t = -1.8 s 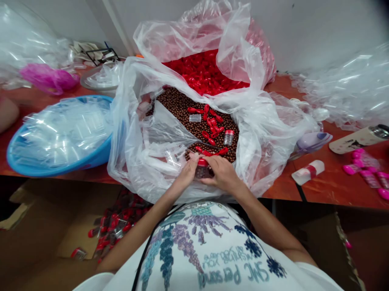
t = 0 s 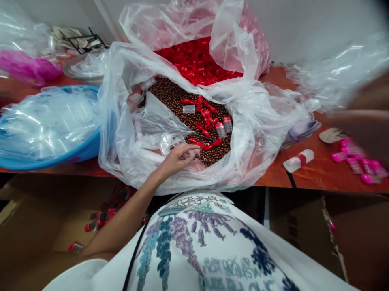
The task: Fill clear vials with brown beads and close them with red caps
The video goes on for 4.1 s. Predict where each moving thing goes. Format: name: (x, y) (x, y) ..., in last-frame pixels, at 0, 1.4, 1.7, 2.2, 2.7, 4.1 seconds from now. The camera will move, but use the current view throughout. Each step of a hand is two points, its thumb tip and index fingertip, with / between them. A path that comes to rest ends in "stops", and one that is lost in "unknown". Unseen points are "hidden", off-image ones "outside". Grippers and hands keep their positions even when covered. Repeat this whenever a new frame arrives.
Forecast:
clear plastic vial: (181, 150) (187, 153) (192, 151) (214, 154) (205, 150) (197, 156)
red plastic cap: hidden hidden hidden hidden (219, 141) (199, 150)
left hand: (195, 159)/(200, 148) (187, 156)/(188, 149) (193, 152)/(195, 148) (213, 155)/(215, 151) (205, 155)/(207, 149) (197, 159)/(200, 150)

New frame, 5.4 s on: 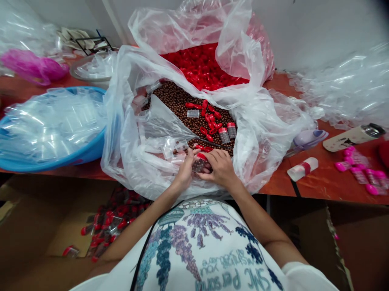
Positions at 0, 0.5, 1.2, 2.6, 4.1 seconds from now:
clear plastic vial: (199, 165) (193, 166) (193, 168) (198, 167) (224, 136)
red plastic cap: (202, 156) (199, 157) (201, 161) (200, 158) (231, 132)
left hand: (195, 150)/(203, 150) (191, 152)/(197, 148) (188, 151)/(200, 150) (192, 151)/(203, 149) (188, 146)/(188, 137)
right hand: (201, 171)/(203, 155) (206, 164)/(205, 150) (210, 162)/(206, 162) (196, 177)/(201, 150) (219, 141)/(236, 119)

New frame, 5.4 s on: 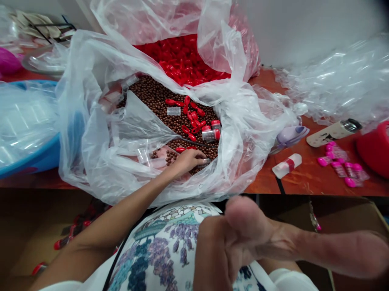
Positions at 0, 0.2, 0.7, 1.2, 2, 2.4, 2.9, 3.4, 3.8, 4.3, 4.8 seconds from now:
clear plastic vial: (204, 162) (205, 161) (179, 160) (171, 163) (177, 163) (178, 164) (178, 165) (181, 165) (181, 166) (181, 168) (179, 172)
red plastic cap: (182, 150) (182, 150) (183, 151) (184, 149) (178, 153) (175, 155) (173, 157) (175, 152) (167, 159) (171, 158) (168, 163)
left hand: (207, 161)/(208, 159) (207, 161)/(208, 157) (180, 163)/(181, 155) (170, 168)/(172, 160) (174, 168)/(176, 159) (174, 169)/(176, 160) (179, 172)/(179, 163) (178, 171)/(179, 162) (179, 172)/(179, 163) (171, 160)/(180, 160) (167, 148)/(187, 149)

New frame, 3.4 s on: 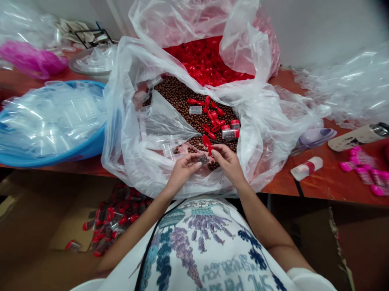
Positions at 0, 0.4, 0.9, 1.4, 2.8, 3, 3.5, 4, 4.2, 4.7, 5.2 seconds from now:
clear plastic vial: (203, 160) (203, 160) (203, 163) (201, 166) (201, 166) (209, 156) (215, 156) (221, 155) stops
red plastic cap: (208, 145) (200, 152) (202, 151) (200, 155) (203, 158) (210, 147) (214, 152) (219, 157) stops
clear plastic vial: hidden hidden hidden hidden hidden hidden (183, 152) (189, 153) (197, 153) (214, 151) (215, 146)
red plastic cap: hidden hidden hidden hidden hidden hidden (209, 132) (211, 131) (226, 129) (245, 143) (238, 141)
left hand: (203, 164)/(202, 156) (203, 165)/(201, 157) (197, 154)/(203, 154) (193, 143)/(210, 145) (204, 150)/(210, 148) (196, 145)/(200, 145) (187, 155)/(190, 149) (188, 151)/(189, 147) (197, 151)/(196, 149) (215, 152)/(212, 149) (214, 150)/(214, 146)
right hand: (213, 153)/(210, 147) (209, 156)/(204, 152) (200, 169)/(202, 150) (200, 173)/(200, 150) (200, 174)/(201, 155) (210, 161)/(213, 140) (225, 139)/(220, 134) (214, 138)/(211, 128) (225, 141)/(229, 125) (238, 151)/(240, 141) (234, 149)/(237, 136)

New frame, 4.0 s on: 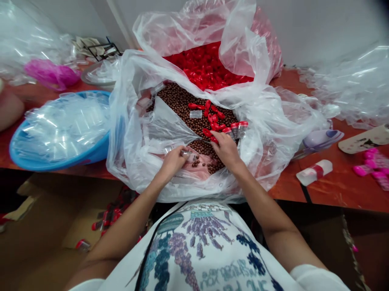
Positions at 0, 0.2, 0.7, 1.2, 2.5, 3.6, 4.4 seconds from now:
clear plastic vial: (189, 157) (198, 157) (214, 154) (215, 150) (217, 149) (205, 157) (204, 161)
red plastic cap: (210, 135) (224, 133) (244, 147) (237, 144) (236, 147) (213, 145) (216, 148)
left hand: (188, 155)/(189, 151) (197, 155)/(196, 153) (215, 155)/(213, 152) (213, 154)/(214, 150) (214, 153)/(214, 147) (204, 163)/(207, 155) (202, 166)/(206, 157)
right hand: (214, 141)/(210, 131) (224, 145)/(228, 129) (237, 155)/(239, 145) (232, 153)/(236, 140) (237, 149)/(237, 141) (212, 151)/(210, 137) (215, 153)/(212, 140)

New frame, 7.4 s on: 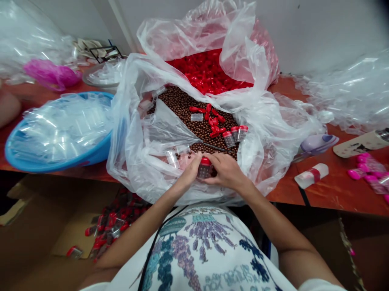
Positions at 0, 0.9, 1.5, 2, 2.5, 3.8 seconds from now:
clear plastic vial: (205, 171) (237, 133) stops
red plastic cap: (205, 161) (244, 128) stops
clear plastic vial: (173, 158) (193, 145) (200, 149) (217, 151) (215, 152) (188, 147)
left hand: (200, 153)/(209, 154) (193, 146)/(190, 141) (198, 148)/(195, 146) (215, 151)/(211, 149) (212, 153)/(208, 150) (192, 156)/(190, 148)
right hand: (203, 179)/(205, 155) (225, 157)/(220, 149) (233, 158)/(225, 151) (234, 159)/(225, 151) (238, 152)/(232, 145) (220, 137)/(215, 132)

